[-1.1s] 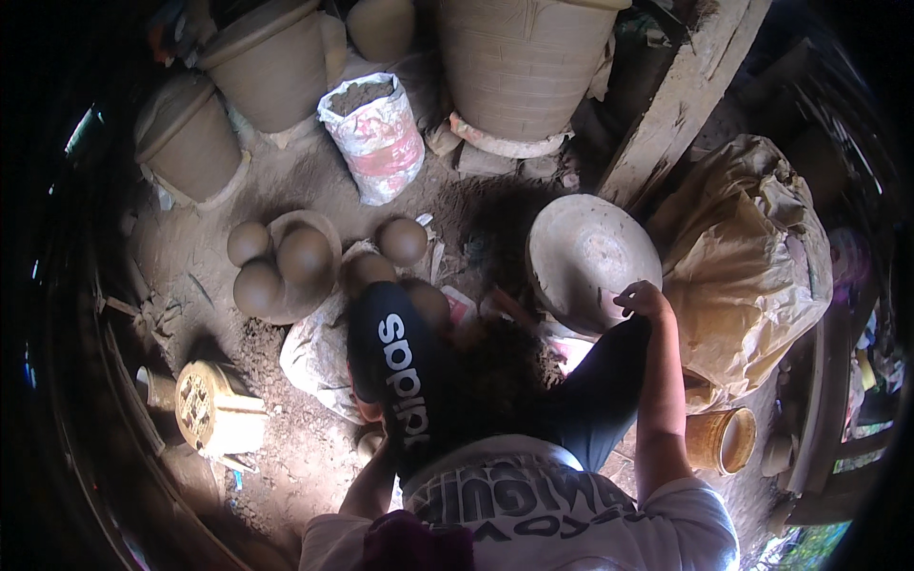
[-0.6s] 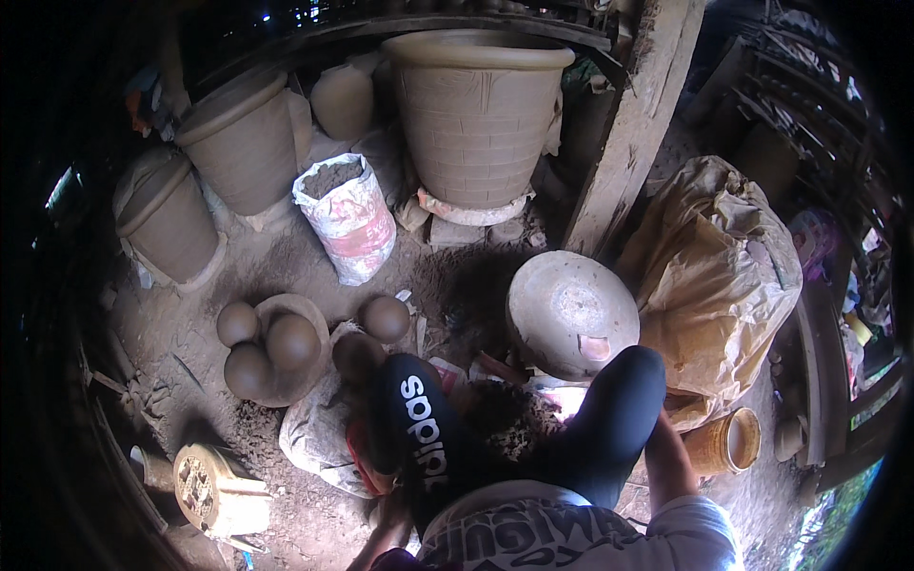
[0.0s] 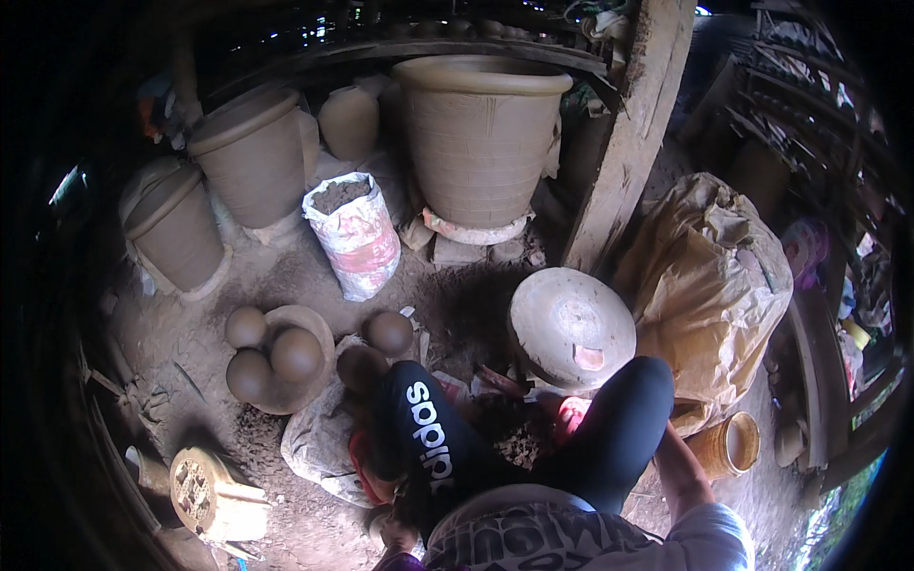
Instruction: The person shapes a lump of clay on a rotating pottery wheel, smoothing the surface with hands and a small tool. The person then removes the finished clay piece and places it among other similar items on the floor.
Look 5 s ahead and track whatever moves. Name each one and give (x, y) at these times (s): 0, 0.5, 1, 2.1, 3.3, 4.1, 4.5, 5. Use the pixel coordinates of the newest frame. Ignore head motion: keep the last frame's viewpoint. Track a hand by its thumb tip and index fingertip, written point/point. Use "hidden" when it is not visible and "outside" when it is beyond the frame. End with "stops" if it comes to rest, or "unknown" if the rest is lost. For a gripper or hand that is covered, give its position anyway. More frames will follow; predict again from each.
large round clay pot: (416, 393) (416, 393) (416, 393) (409, 394) (380, 321) (306, 339) (294, 359) (289, 364)
left hand: (413, 512)/(404, 500) (410, 510)/(400, 496) (403, 517)/(397, 514) (399, 392)/(390, 385) (345, 308)/(345, 313) (270, 340)/(286, 345) (277, 367)/(273, 370) (269, 368)/(264, 368)
right hand: (621, 385)/(609, 390) (571, 367)/(559, 370) (573, 359)/(568, 355) (406, 367)/(406, 379) (413, 299)/(385, 309) (384, 357)/(389, 370) (380, 366)/(382, 375) (370, 374)/(372, 380)

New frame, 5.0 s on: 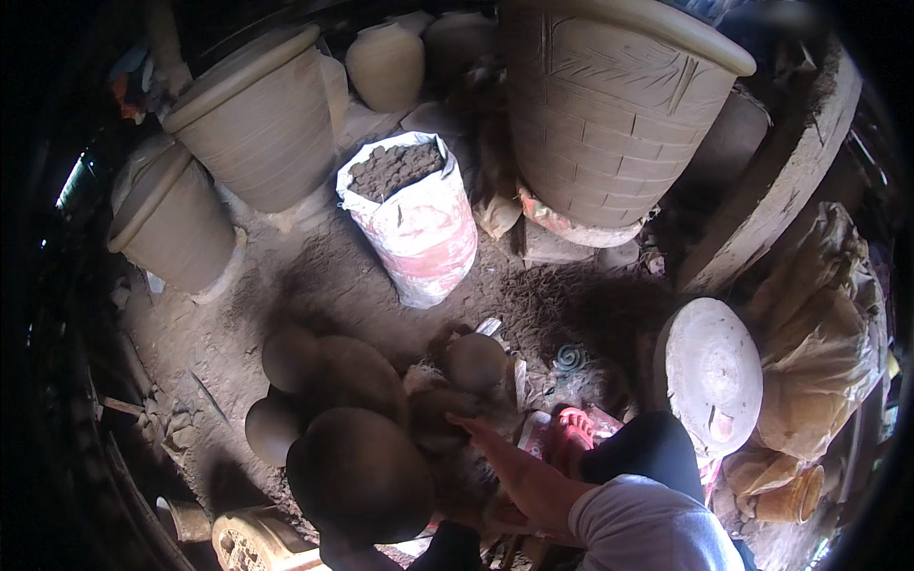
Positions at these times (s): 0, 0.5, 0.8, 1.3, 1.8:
small round clay pot: (440, 418) (469, 426) (466, 425) (465, 423) (477, 425)
left hand: (339, 512)/(326, 498) (345, 517)/(330, 503) (350, 514)/(339, 502) (343, 514)/(336, 503) (339, 490)/(344, 476)
right hand: (449, 416)/(448, 415) (479, 425)/(492, 416) (493, 409)/(491, 420) (501, 407)/(484, 414) (506, 410)/(487, 409)

